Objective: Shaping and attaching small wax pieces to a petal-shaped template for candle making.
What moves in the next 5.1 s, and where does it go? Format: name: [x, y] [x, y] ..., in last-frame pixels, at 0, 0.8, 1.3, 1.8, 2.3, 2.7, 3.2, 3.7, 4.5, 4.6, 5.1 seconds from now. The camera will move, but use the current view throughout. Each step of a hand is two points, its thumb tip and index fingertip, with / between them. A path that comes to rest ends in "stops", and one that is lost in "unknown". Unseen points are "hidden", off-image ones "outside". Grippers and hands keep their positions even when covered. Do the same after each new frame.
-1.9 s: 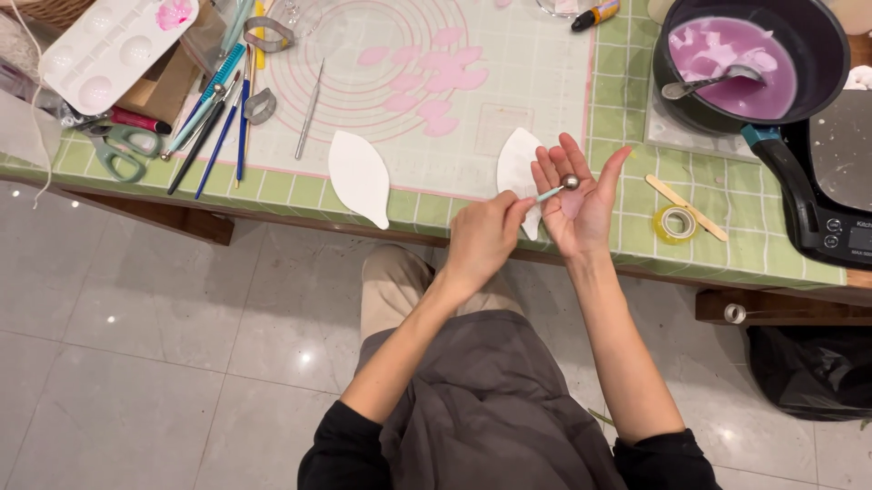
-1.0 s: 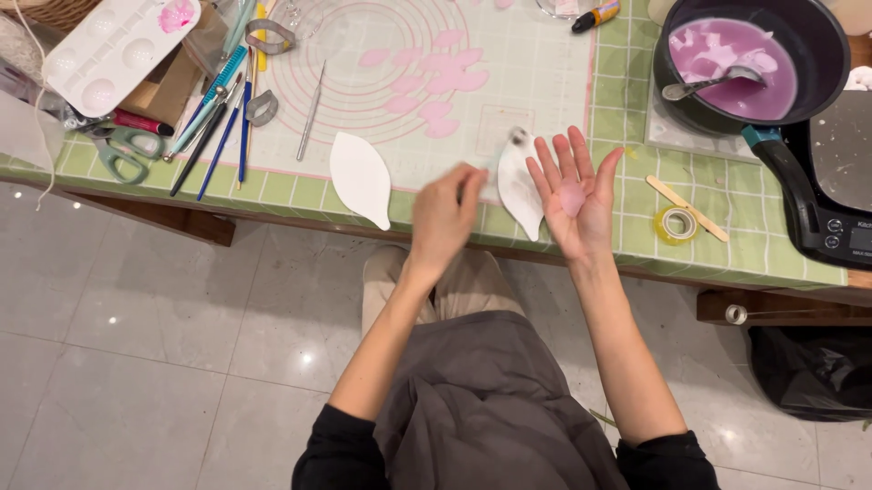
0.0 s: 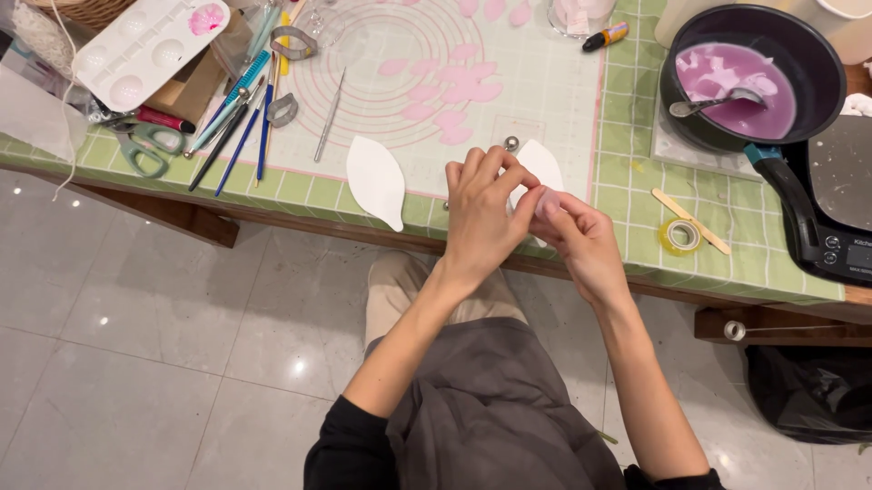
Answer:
pink wax petal: [546, 204] [541, 235] [545, 233] [533, 214] [526, 189] [493, 124] [448, 24] stops
black saucepan of purple wax with spoon: [752, 79] [752, 79] [752, 79] [752, 79] [752, 79] [752, 79] [752, 79] [754, 77] outside outside outside
left hand: [539, 193]/[532, 188] [530, 221]/[537, 216] [527, 216]/[537, 209] [523, 197]/[531, 169] [519, 185]/[518, 150] [487, 128]/[486, 97] [437, 26]/[435, 8] outside [592, 157]/[587, 127] [592, 154]/[585, 124] [615, 150]/[597, 126]
right hand: [554, 202]/[532, 193] [546, 228]/[525, 230] [554, 221]/[528, 221] [550, 222]/[532, 218] [541, 191]/[524, 198] [558, 174]/[545, 179] [802, 259]/[825, 242] [769, 239]/[742, 253] outside outside outside

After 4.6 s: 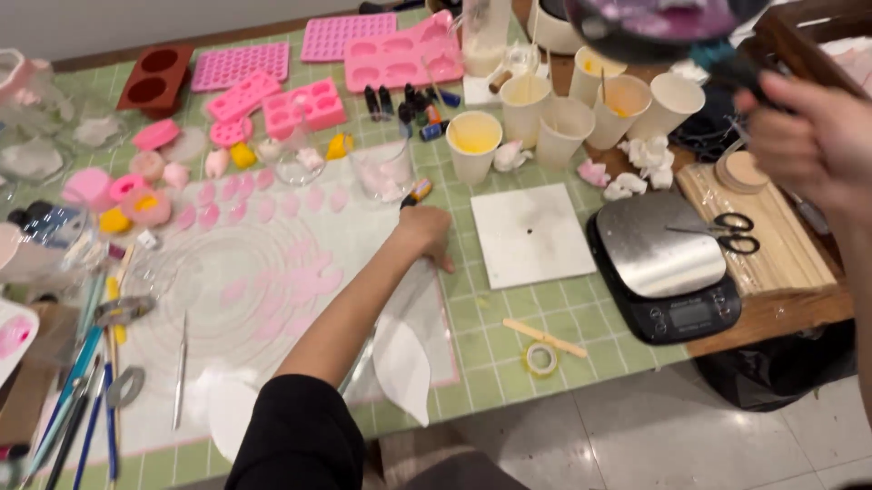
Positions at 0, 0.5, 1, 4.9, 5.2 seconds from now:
black saucepan of purple wax with spoon: [668, 14] outside outside hidden hidden
left hand: [444, 273]/[426, 248] [458, 272]/[433, 255] [456, 277]/[429, 258] [230, 265]/[227, 263] [223, 282]/[232, 273]
right hand: [767, 80]/[746, 109] outside outside/[639, 9] unknown

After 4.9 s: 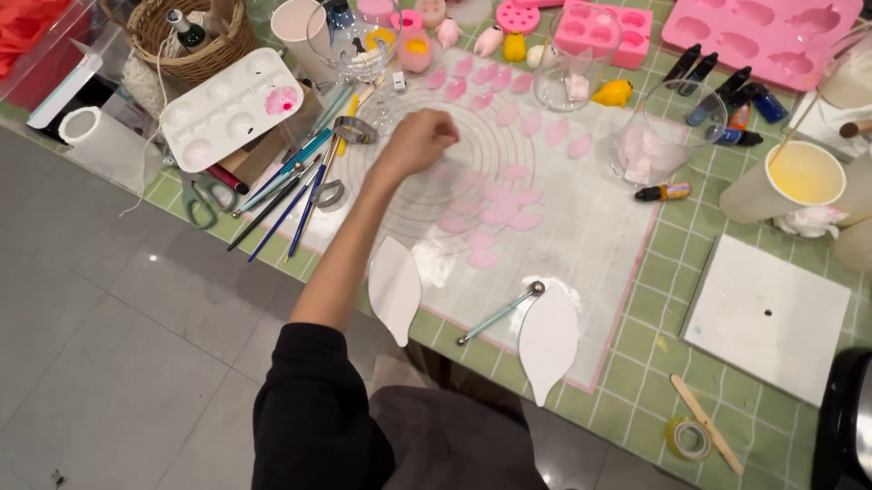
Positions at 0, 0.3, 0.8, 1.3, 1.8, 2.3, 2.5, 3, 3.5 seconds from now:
pink wax petal: hidden hidden hidden hidden hidden hidden hidden [453, 156] [454, 188]
left hand: [457, 140]/[455, 136] [438, 150]/[448, 147] [443, 153]/[461, 151] [450, 143]/[460, 137] [445, 145]/[459, 143] [443, 145]/[457, 138] [444, 147]/[461, 145] [453, 148]/[454, 143] [459, 152]/[463, 141]

